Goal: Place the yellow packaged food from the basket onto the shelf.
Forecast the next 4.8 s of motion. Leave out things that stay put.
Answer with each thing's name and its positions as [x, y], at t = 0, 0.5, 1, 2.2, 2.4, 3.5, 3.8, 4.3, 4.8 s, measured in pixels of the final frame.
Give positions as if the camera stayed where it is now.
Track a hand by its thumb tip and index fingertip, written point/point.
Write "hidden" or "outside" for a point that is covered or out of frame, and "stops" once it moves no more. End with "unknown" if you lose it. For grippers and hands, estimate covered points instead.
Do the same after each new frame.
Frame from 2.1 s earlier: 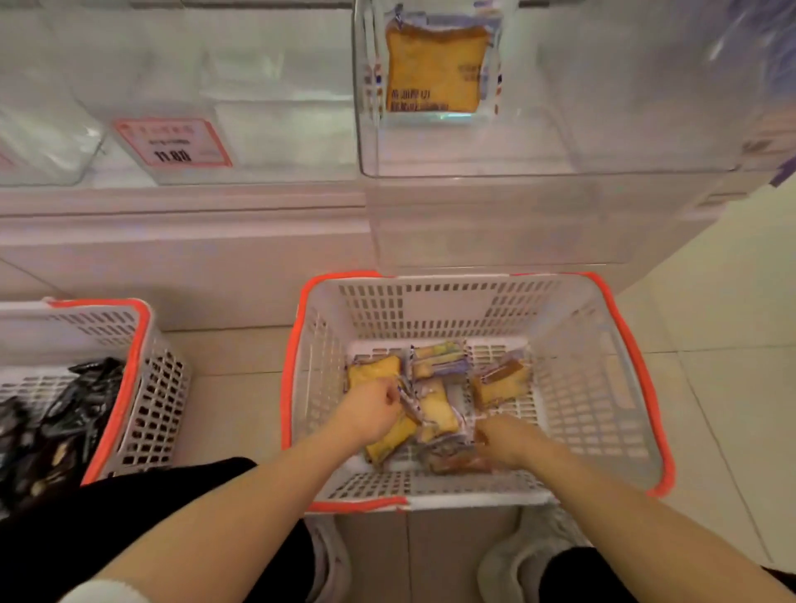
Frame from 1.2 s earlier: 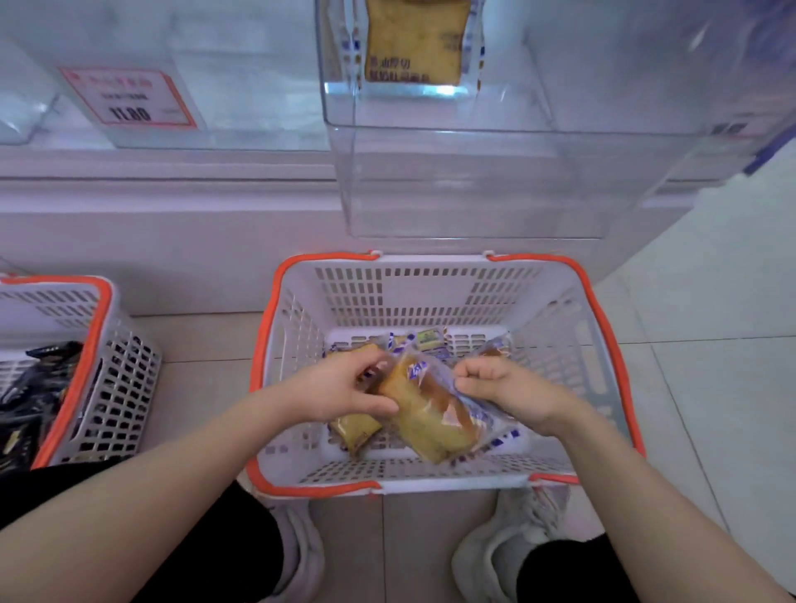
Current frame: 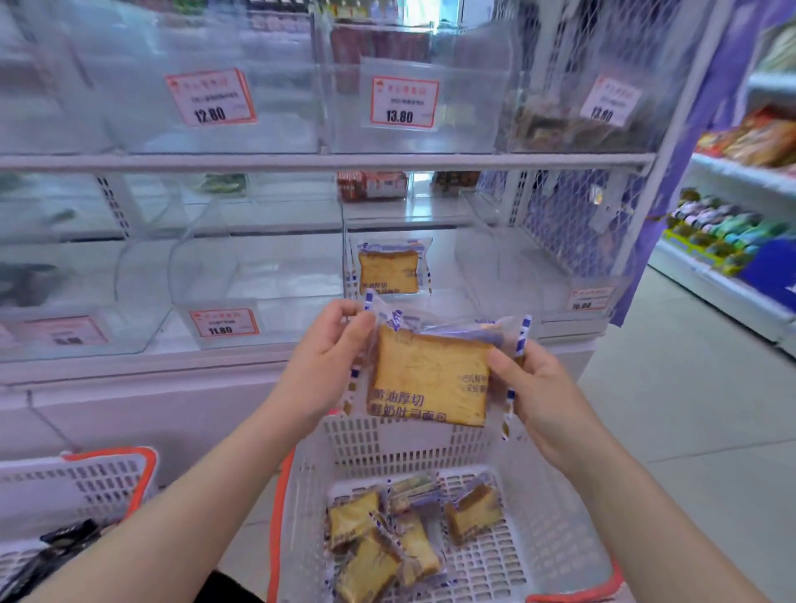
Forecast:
yellow packaged toast slice: [432, 373] [403, 296] [408, 243] [391, 278] stops
yellow packaged toast slice: [368, 571] [368, 571] [368, 571] [368, 571] [368, 571] [392, 568] [426, 521] [421, 500] [412, 467]
left hand: [369, 308]/[379, 319] [321, 241]/[331, 255] [324, 227]/[332, 214] [329, 326]/[340, 316] [332, 403]/[342, 400] [391, 536]/[386, 541] [420, 498]/[417, 505] [382, 439]/[390, 445] [365, 402]/[370, 410]
right hand: [484, 353]/[470, 343] [463, 274]/[441, 286] [442, 235]/[440, 224] [438, 304]/[429, 303] [425, 417]/[415, 418] [440, 554]/[436, 557] [408, 533]/[418, 515] [443, 494]/[438, 481] [470, 452]/[463, 445]

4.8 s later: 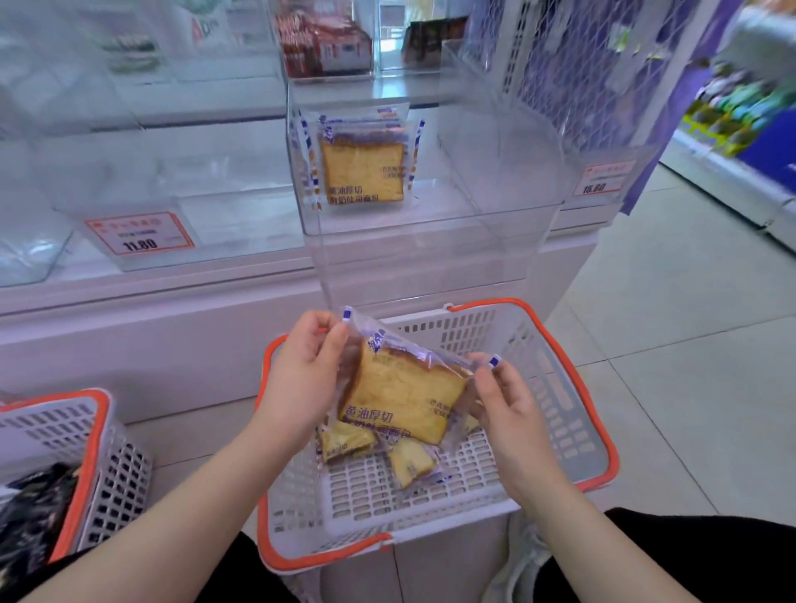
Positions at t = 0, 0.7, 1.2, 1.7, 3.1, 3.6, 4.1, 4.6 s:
yellow packaged toast slice: [403, 390] [412, 277] [304, 24] [388, 159] [363, 192] stops
yellow packaged toast slice: [468, 423] [468, 423] [468, 423] [468, 423] [468, 423] [468, 423] [466, 399] [460, 402]
left hand: [340, 322]/[347, 331] [301, 204]/[317, 217] outside [318, 177]/[302, 146] [329, 373]/[337, 370] [383, 437]/[382, 440] [443, 411]/[435, 409] [418, 410]/[414, 413]
right hand: [470, 368]/[461, 361] [522, 255]/[523, 255] [378, 60]/[396, 44] [401, 151]/[410, 137] [449, 397]/[450, 407] [460, 430]/[461, 441] [480, 423]/[478, 429] [481, 395]/[482, 396]

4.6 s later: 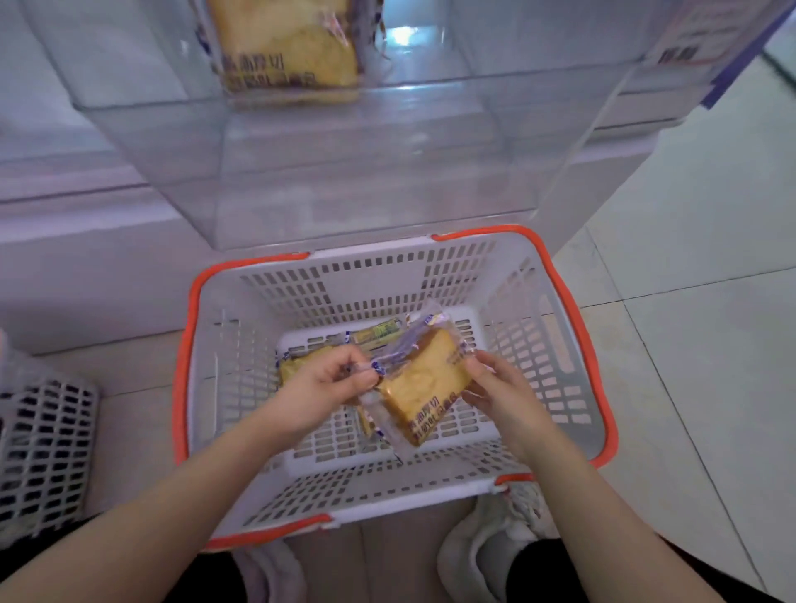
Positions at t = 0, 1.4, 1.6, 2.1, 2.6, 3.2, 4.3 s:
yellow packaged toast slice: [422, 383] [160, 372] hidden outside [306, 40] [300, 31] [300, 31]
yellow packaged toast slice: [369, 423] [369, 423] [369, 423] [369, 423] [369, 423] [369, 423] [379, 401]
left hand: [375, 376]/[366, 384] outside unknown
right hand: [459, 358]/[462, 353] [521, 159]/[533, 189] [419, 114]/outside outside [366, 40]/[356, 12] outside [399, 410]/[402, 410]

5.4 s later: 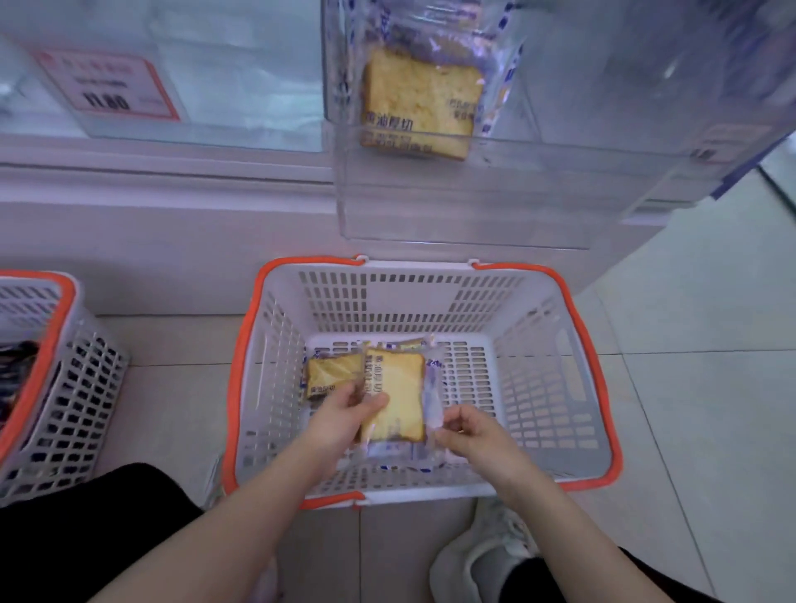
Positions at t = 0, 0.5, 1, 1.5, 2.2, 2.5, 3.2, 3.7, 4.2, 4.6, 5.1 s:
yellow packaged toast slice: [398, 397] [429, 387] [444, 429] [473, 349] [460, 199] [437, 154] [447, 96] [414, 125] [423, 133] stops
left hand: [388, 398]/[382, 385] [410, 370]/[400, 334] [446, 375]/[450, 349] [391, 207]/[395, 240] [275, 95]/[307, 119] [253, 42]/[285, 53] [396, 157]/[337, 22] [380, 153]/[334, 8] [335, 242]/[309, 193] [329, 375]/[324, 359] [378, 394]/[379, 410]
right hand: [431, 434]/[434, 429] [461, 377]/[460, 360] [440, 403]/[444, 374] [592, 299]/[624, 257] [593, 159]/[608, 162] [528, 134]/[532, 118] [464, 86]/[462, 72] [439, 136]/[445, 139] [454, 221]/[443, 234] [411, 389]/[413, 406] [452, 414]/[460, 432]

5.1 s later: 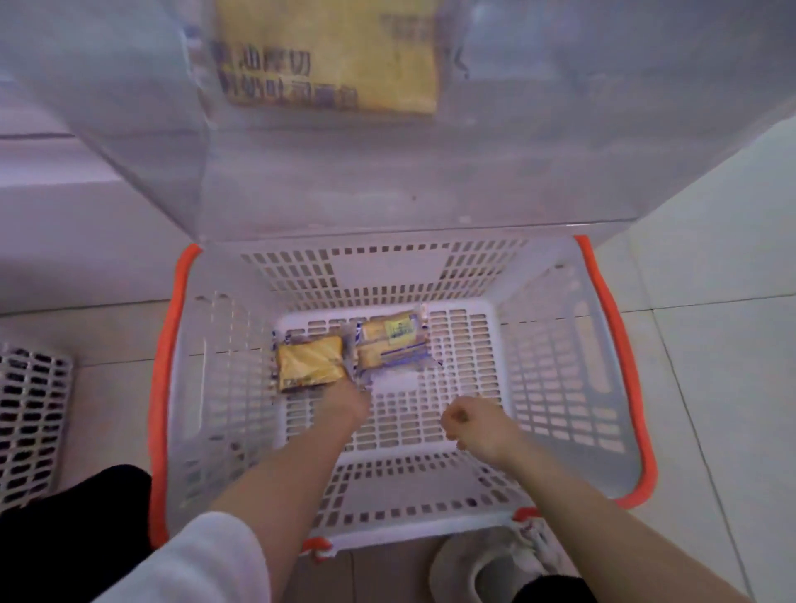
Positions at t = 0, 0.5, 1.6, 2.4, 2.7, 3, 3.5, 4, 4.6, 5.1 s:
yellow packaged toast slice: [311, 362] [315, 358] [403, 416] [379, 520] [390, 567] [390, 497] hidden hidden outside [320, 11]
left hand: [360, 384]/[361, 404] [353, 378]/[362, 386] [381, 374]/[406, 370] [287, 397]/[305, 373] [239, 380]/[222, 391] [91, 278]/[67, 293] unknown
right hand: [443, 413]/[454, 431] [437, 405]/[432, 413] [443, 392]/[418, 377] [444, 484]/[449, 473] [506, 473]/[538, 442] [605, 371]/[643, 393] unknown

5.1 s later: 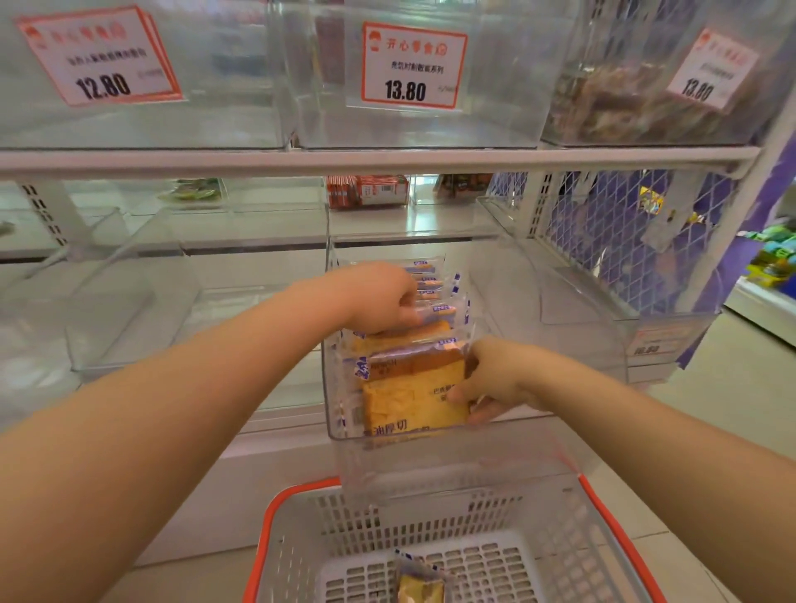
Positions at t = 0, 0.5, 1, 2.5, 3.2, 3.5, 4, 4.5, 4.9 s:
yellow packaged toast slice: [420, 587] [420, 587] [420, 587] outside [426, 563] [415, 541] [445, 440] [522, 354] [457, 421]
left hand: [427, 314]/[407, 312] [432, 357]/[432, 309] outside outside [346, 591]/[376, 602] [303, 580]/[349, 592] [321, 440]/[370, 436] [401, 304]/[422, 300] [425, 360]/[417, 346]
right hand: [446, 400]/[451, 392] [479, 366]/[488, 368] outside outside [505, 573]/[491, 582] [517, 563]/[515, 597] [497, 524]/[504, 483] [576, 364]/[577, 323] [492, 415]/[496, 400]

